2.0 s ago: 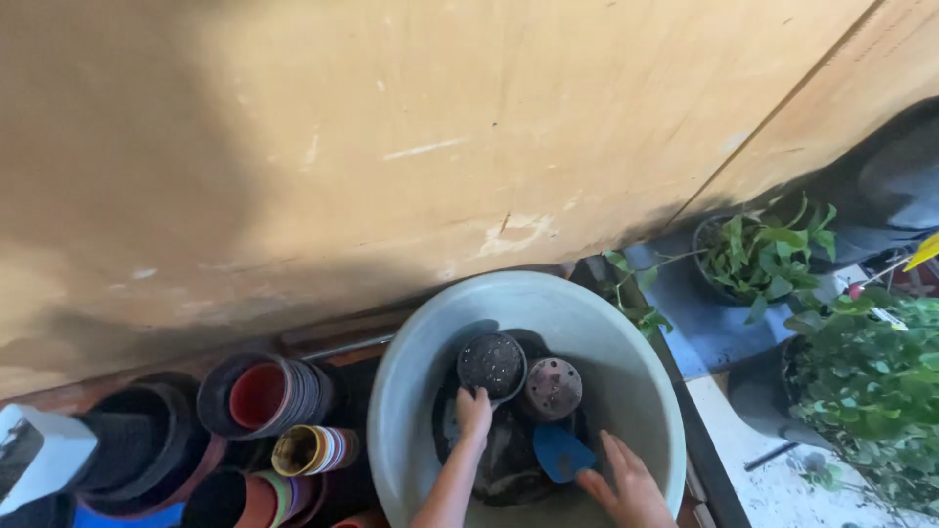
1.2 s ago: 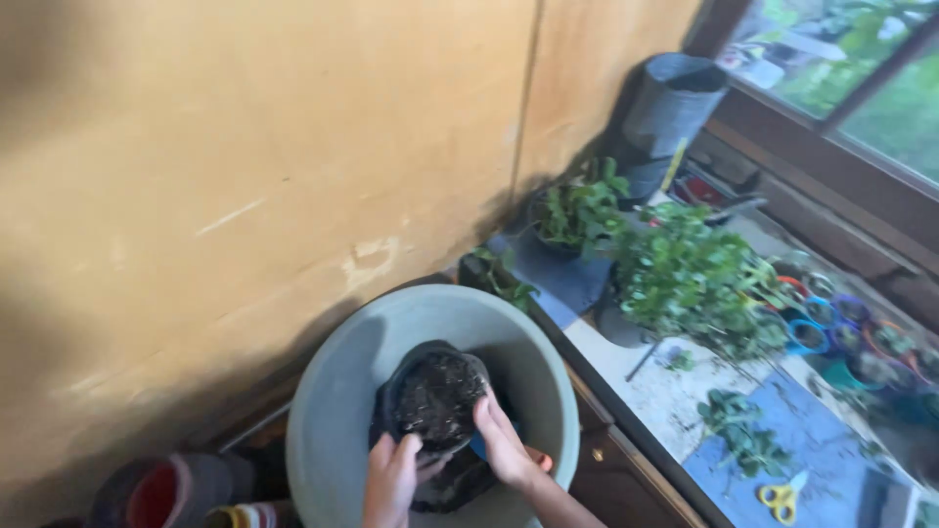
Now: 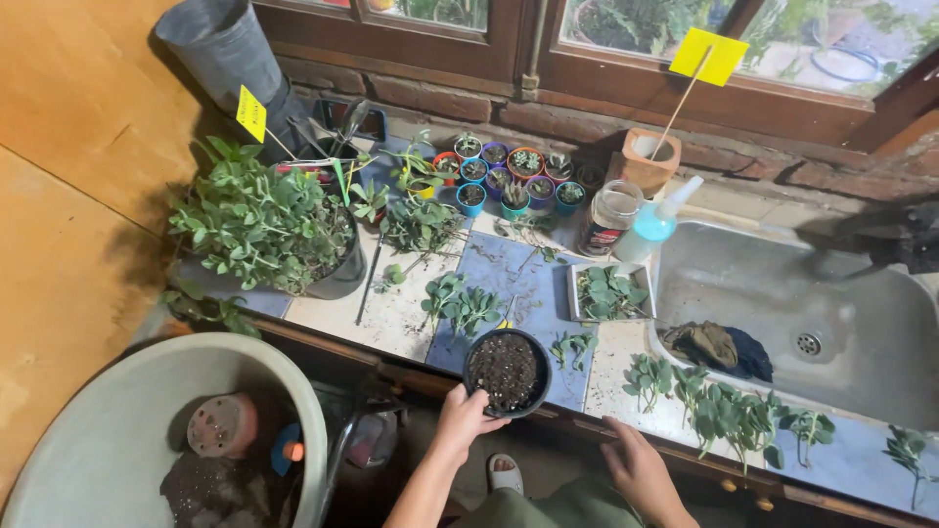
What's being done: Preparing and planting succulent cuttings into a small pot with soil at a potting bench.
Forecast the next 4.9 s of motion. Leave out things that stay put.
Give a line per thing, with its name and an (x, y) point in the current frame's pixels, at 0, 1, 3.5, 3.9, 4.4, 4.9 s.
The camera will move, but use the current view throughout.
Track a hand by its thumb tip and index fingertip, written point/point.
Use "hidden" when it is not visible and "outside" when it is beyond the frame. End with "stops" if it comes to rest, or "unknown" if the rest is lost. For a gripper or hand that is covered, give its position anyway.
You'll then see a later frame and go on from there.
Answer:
small black pot with soil: (506, 371) (536, 353) (532, 346) stops
leafy succulent cutting: (907, 452) (907, 452) outside (713, 380) (617, 407) (492, 419)
left hand: (483, 394)/(492, 387) (551, 409)/(542, 355) (514, 439)/(517, 422) (597, 412)/(585, 377) (630, 419)/(583, 343) (524, 421)/(481, 358)
right hand: (604, 448)/(605, 419) (571, 366)/(591, 337) outside (704, 416)/(701, 418) (628, 437)/(627, 435) (530, 445)/(530, 437)

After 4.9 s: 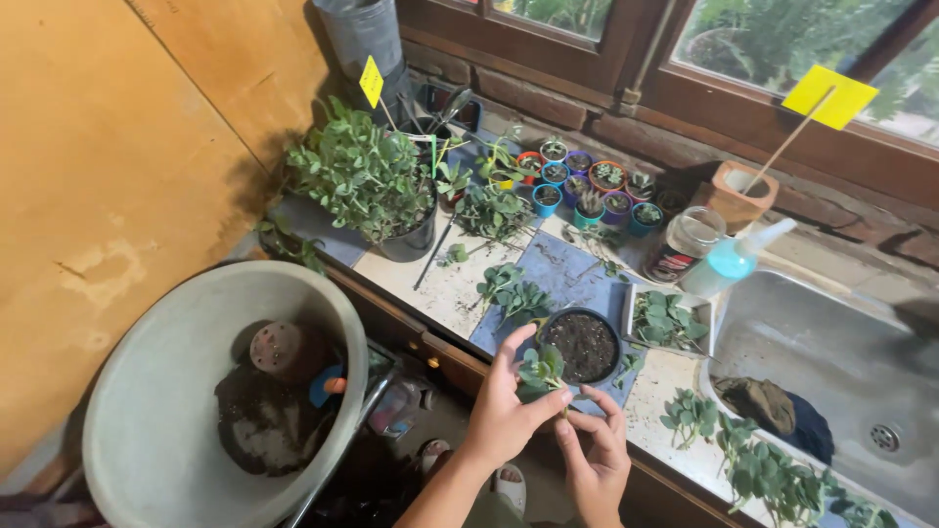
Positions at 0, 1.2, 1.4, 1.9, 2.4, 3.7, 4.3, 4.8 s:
leafy succulent cutting: (541, 373) (312, 231) (335, 201) (514, 231) (540, 251) (522, 254) (511, 250) (504, 250)
thin dark paintbrush: (433, 255) (431, 275) (455, 323) (640, 306) (602, 288) (591, 298) hidden hidden
left hand: (566, 392)/(537, 328) (357, 297)/(337, 265) (374, 280)/(363, 255) (528, 284)/(523, 260) (553, 291)/(545, 252) (532, 286)/(521, 258) (525, 284)/(512, 259) (518, 286)/(506, 263)
right hand: (562, 425)/(564, 418) (417, 296)/(435, 305) (461, 362)/(459, 362) (617, 304)/(600, 316) (578, 305)/(580, 302) (580, 309)/(586, 309) (561, 320)/(564, 317) (560, 318)/(563, 315)

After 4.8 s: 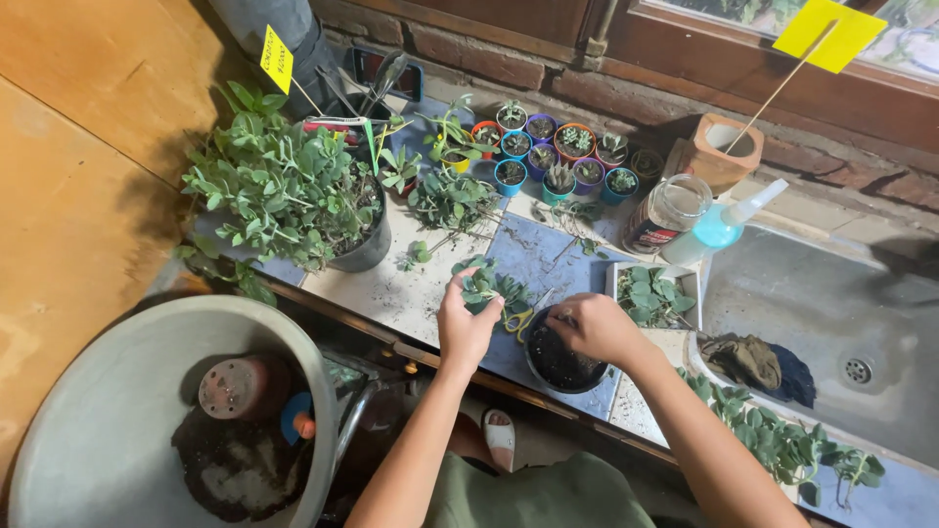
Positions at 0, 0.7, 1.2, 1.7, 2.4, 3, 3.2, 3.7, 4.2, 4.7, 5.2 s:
leafy succulent cutting: (478, 287) (481, 292) (484, 294) (483, 296) (489, 292) (519, 294) (534, 296) (540, 305) (538, 307) (541, 309) (544, 315)
thin dark paintbrush: hidden hidden hidden hidden hidden (617, 313) (680, 325) (705, 348) (683, 352) stops
left hand: (497, 303)/(478, 274) (500, 305)/(480, 275) (504, 308)/(484, 277) (502, 310)/(482, 281) (509, 309)/(489, 280) (540, 307)/(521, 275) (552, 307)/(536, 275) (552, 312)/(539, 281) (551, 316)/(541, 286) (550, 322)/(539, 286) (553, 331)/(541, 289)
right hand: (547, 324)/(549, 320) (549, 328)/(552, 324) (553, 318)/(555, 315) (551, 327)/(554, 325) (558, 322)/(560, 318) (623, 312)/(622, 312) (673, 327)/(673, 321) (699, 345)/(696, 341) (680, 352)/(671, 348) stops

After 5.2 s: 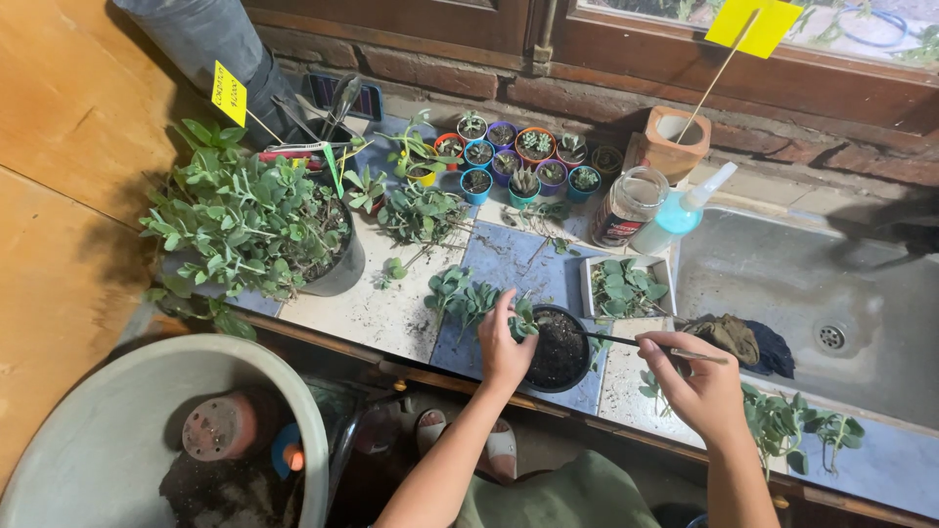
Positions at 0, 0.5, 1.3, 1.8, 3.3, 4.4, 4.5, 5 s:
thin dark paintbrush: (651, 346) (653, 349) (661, 353) (665, 356) (772, 437) (862, 473) (857, 461) (797, 462)
left hand: (532, 333)/(515, 293) (534, 336)/(515, 295) (529, 326)/(509, 286) (530, 320)/(511, 283) (510, 351)/(487, 320) (568, 406)/(571, 388) (587, 396)/(588, 383) (614, 390)/(616, 382)
right hand: (648, 345)/(640, 344) (647, 349)/(639, 346) (656, 353)/(648, 351) (662, 357)/(654, 353) (767, 434)/(763, 425) (841, 476)/(829, 481) (835, 461)/(827, 468) (774, 463)/(794, 499)

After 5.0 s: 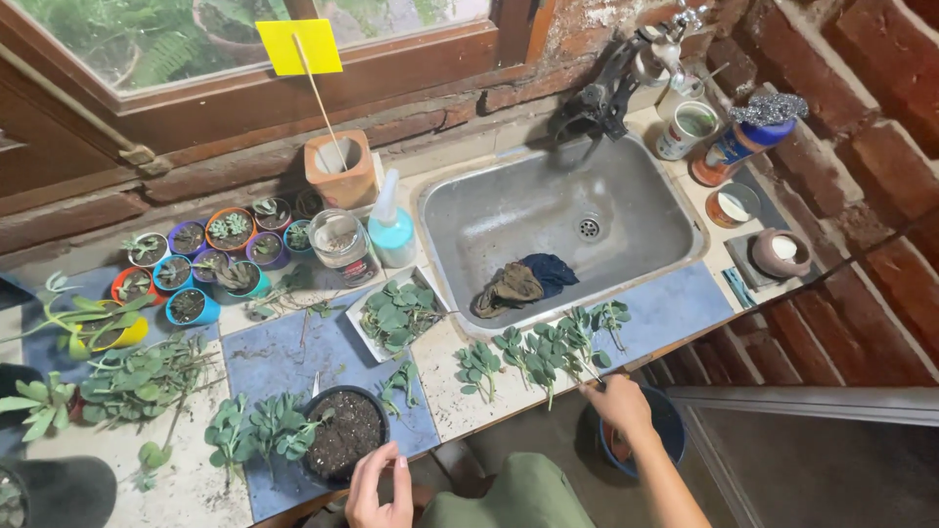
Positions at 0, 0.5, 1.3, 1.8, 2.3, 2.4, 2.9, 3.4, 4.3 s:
thin dark paintbrush: (594, 373) (615, 369) (501, 380) (428, 401) (328, 386) (324, 388) (328, 377) (328, 381) hidden
leafy succulent cutting: (577, 327) (575, 331) (460, 337) (311, 374) (259, 411) (257, 411) (258, 408) (266, 406) (273, 404)
left hand: (398, 458)/(398, 447) (417, 438)/(417, 425) (449, 399)/(426, 340) (285, 434)/(265, 386) (228, 471)/(190, 426) (228, 470)/(191, 426) (233, 464)/(195, 426) (242, 454)/(203, 420) (250, 453)/(212, 422)
right hand: (581, 386)/(606, 404) (591, 381)/(591, 390) (469, 401)/(470, 406) (415, 378)/(403, 396) (319, 401)/(318, 394) (319, 401)/(315, 392) (322, 398)/(320, 388) (319, 407)/(323, 398) (326, 414)/(328, 405)

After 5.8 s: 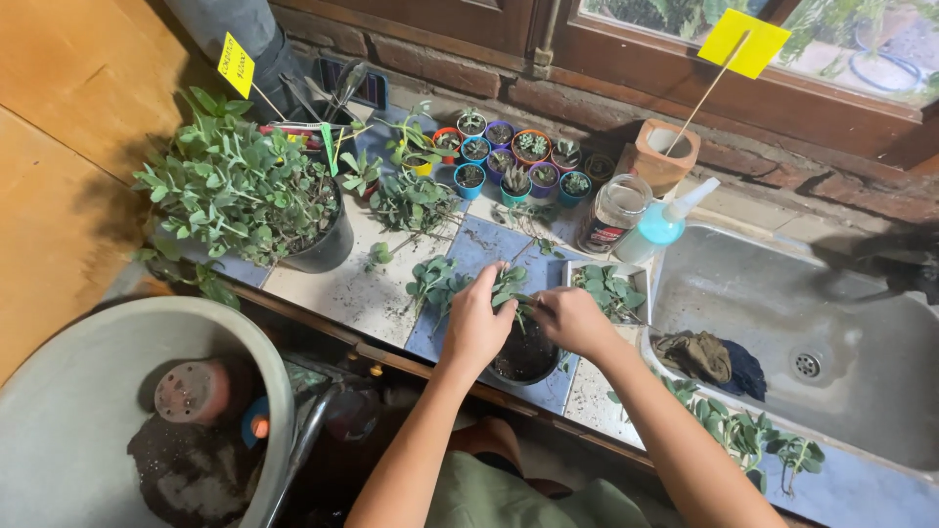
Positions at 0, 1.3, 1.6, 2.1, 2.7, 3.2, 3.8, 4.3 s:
thin dark paintbrush: hidden (530, 306) (536, 306) (602, 311) (707, 354) (718, 368) (728, 378) (727, 376)
leafy succulent cutting: (509, 287) (513, 287) (512, 291) (530, 300) (542, 320) (548, 324) stops
left hand: (513, 304)/(503, 266) (513, 298)/(506, 261) (510, 300)/(504, 265) (524, 307)/(529, 270) (527, 326)/(544, 289) (527, 322)/(546, 279) stops
right hand: (533, 315)/(543, 318) (532, 314)/(540, 316) (538, 315)/(540, 314) (613, 308)/(611, 303) (722, 355)/(716, 357) (737, 370)/(731, 371) (746, 380)/(738, 381) (745, 378)/(739, 381)

